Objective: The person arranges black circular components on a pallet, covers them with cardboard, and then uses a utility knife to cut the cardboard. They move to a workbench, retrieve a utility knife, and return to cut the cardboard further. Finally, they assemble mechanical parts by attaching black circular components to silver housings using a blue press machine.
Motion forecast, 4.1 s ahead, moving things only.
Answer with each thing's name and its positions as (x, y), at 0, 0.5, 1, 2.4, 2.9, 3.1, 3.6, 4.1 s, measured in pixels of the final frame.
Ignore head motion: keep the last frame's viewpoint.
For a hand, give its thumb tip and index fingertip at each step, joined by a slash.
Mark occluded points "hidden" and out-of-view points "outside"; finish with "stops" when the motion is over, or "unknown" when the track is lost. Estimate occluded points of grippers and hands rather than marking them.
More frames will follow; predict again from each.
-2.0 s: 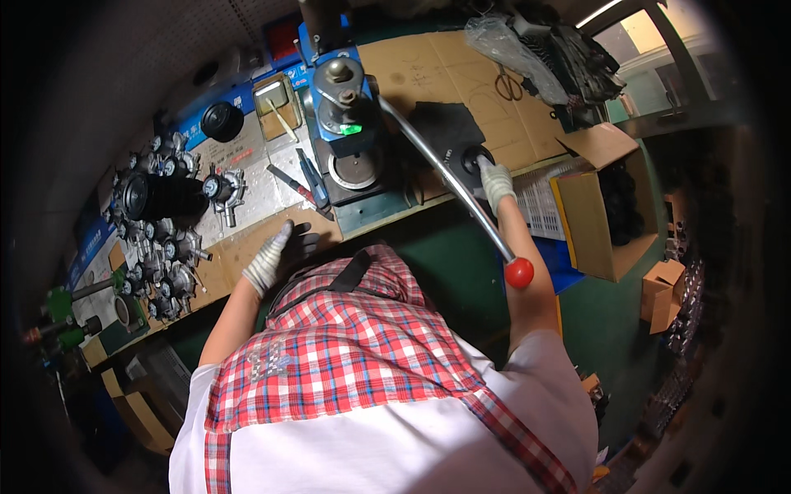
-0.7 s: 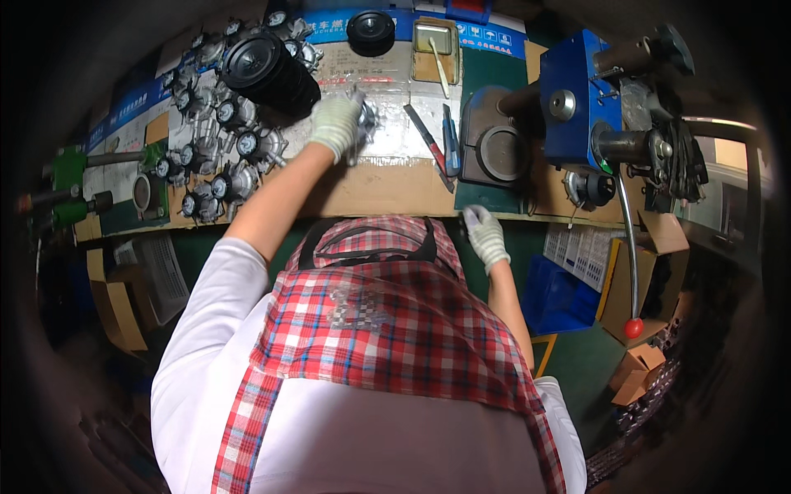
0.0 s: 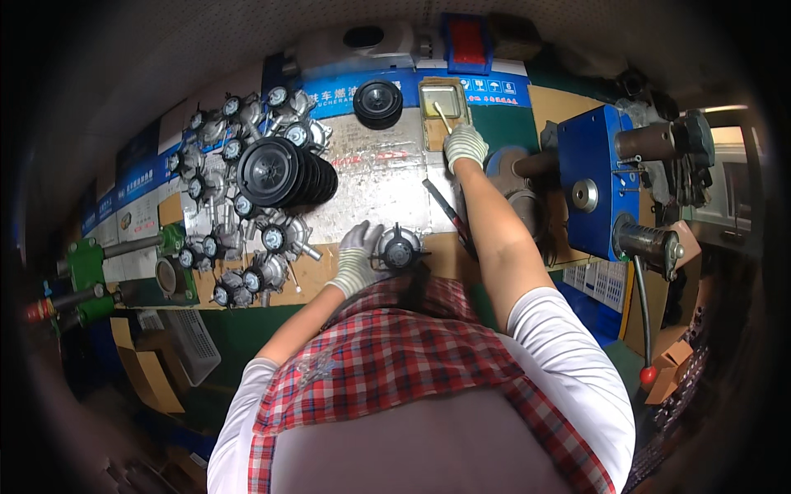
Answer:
silver motor housing: (398, 251) (414, 216) (392, 245) (355, 223) (409, 251) (443, 263) (496, 286) (524, 235)
black round impeller: (377, 101) (377, 101) (377, 101) (371, 101) (424, 246) (457, 261) (497, 245) (519, 205)
thin pale applicator stick: (444, 120) (443, 159) (426, 180) (448, 134) stops
left hand: (391, 272)/(380, 227) (428, 218)/(421, 215) (416, 240)/(408, 238) (365, 239)/(355, 220) (415, 230)/(400, 194) (442, 239)/(431, 207) (491, 271)/(481, 250) (532, 220)/(520, 188)
right hand: (448, 134)/(459, 132) (469, 181)/(464, 165) (463, 204)/(449, 183) (380, 97)/(378, 78) (452, 218)/(446, 196) (486, 236)/(476, 218) (533, 223)/(516, 218) (544, 189)/(539, 180)

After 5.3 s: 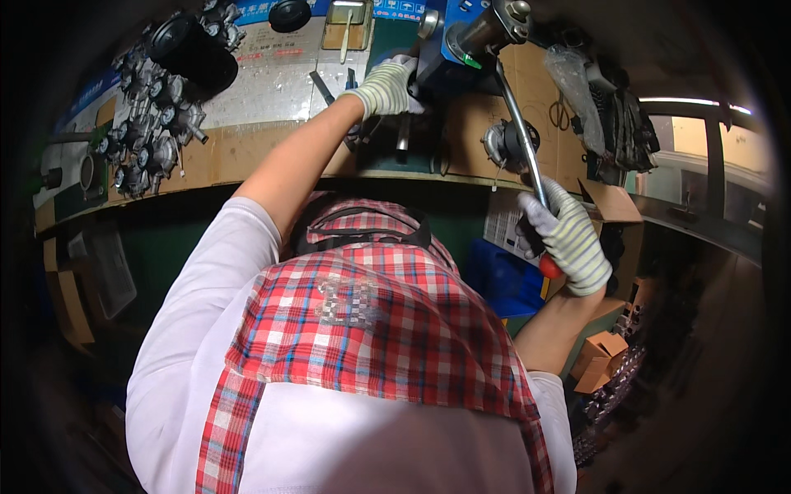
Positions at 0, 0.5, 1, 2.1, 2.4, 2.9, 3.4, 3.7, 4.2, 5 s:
silver motor housing: (402, 127) (400, 126) (402, 119) (407, 114) (383, 128) (295, 65) (241, 87) (247, 90) (403, 155) (508, 127)
black round impeller: (418, 96) (417, 92) (416, 92) (420, 84) (394, 102) (296, 121) (249, 155) (269, 155) (432, 161) (538, 127)
steel press lever with red knob: (524, 151) (490, 144) (481, 140) (485, 133) (533, 156) stops
left hand: (419, 109)/(413, 62) (420, 107)/(416, 60) (417, 110)/(415, 70) (405, 82)/(395, 69) (377, 88)/(363, 95) (255, 109)/(276, 102) (257, 128)/(276, 106) (278, 118)/(295, 98) (290, 119)/(302, 139) (188, 129)/(162, 110)
right hand: (522, 188)/(518, 185) (478, 179)/(484, 184) (472, 170)/(475, 174) (474, 181)/(470, 179) (520, 177)/(476, 168) (306, 145)/(342, 92) (302, 152)/(284, 132) (302, 156)/(271, 144) (445, 150)/(440, 157) (507, 175)/(500, 175)

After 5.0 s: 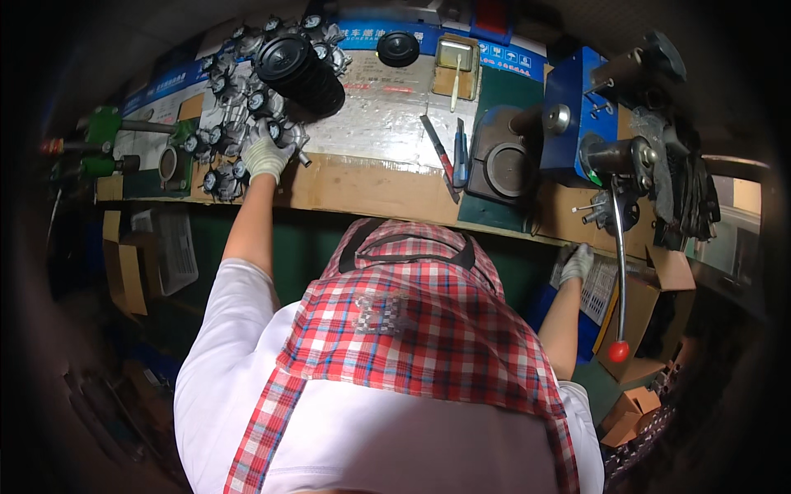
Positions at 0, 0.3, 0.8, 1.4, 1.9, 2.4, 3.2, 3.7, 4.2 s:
silver motor housing: (284, 136) (310, 134) (375, 174) (399, 136) (381, 128) (367, 128) (350, 119) (385, 147) (482, 201)
black round impeller: (398, 47) (398, 47) (398, 47) (398, 47) (398, 47) (398, 47) (402, 47) (397, 132) (510, 171)
thin pale applicator stick: (455, 84) (455, 84) (462, 78) (447, 69) (420, 85) (457, 77) (464, 80) stops
left hand: (292, 142)/(264, 117) (311, 142)/(304, 117) (351, 195)/(341, 145) (410, 143)/(415, 140) (398, 135)/(401, 139) (377, 135)/(375, 137) (361, 134)/(354, 118) (398, 141)/(393, 105) (485, 206)/(472, 193)
right hand: (586, 241)/(581, 239) (518, 241)/(517, 239) (464, 100)/(472, 101) (465, 92)/(467, 86) (450, 106)/(449, 97) (460, 84)/(465, 90) (408, 43)/(415, 36) (418, 103)/(425, 103) (518, 162)/(529, 160)

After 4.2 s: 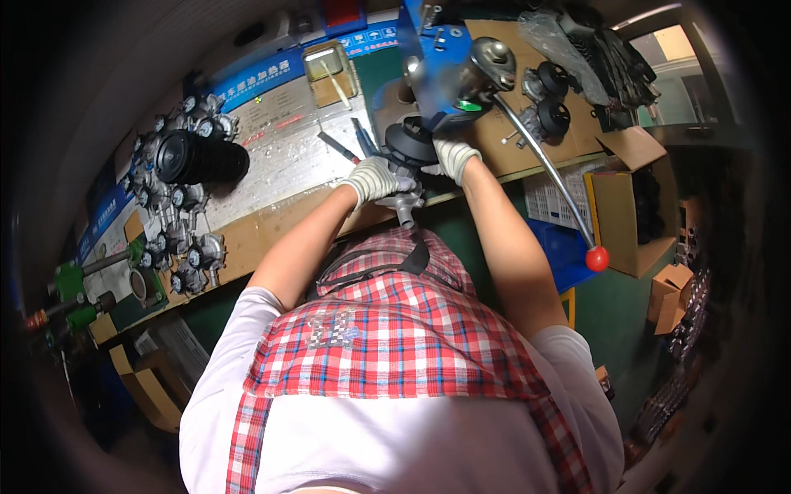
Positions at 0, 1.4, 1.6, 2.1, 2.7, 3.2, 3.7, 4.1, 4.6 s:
silver motor housing: (402, 183) (417, 158) (418, 162) (418, 157) (415, 158) (418, 166) (330, 163) (281, 177) (270, 180)
black round impeller: (413, 142) (421, 122) (422, 125) (421, 124) (414, 131) (419, 135) (360, 188) (322, 224) (322, 209)
steel press lever with red knob: (550, 169) (535, 171) (505, 160) (497, 151) (473, 137) (551, 176) stops
left hand: (409, 185)/(394, 179) (434, 139)/(409, 95) (434, 139)/(407, 93) (431, 139)/(410, 98) (402, 133)/(380, 121) (403, 120)/(386, 124) (358, 205)/(330, 174) (285, 207)/(293, 186) (288, 186)/(297, 164)
right hand: (414, 131)/(427, 121) (541, 204)/(544, 205) (505, 197)/(511, 210) (499, 183)/(502, 182) (470, 158)/(475, 153) (586, 207)/(533, 192) (366, 196)/(372, 159) (336, 224)/(324, 195) (326, 241)/(297, 232)

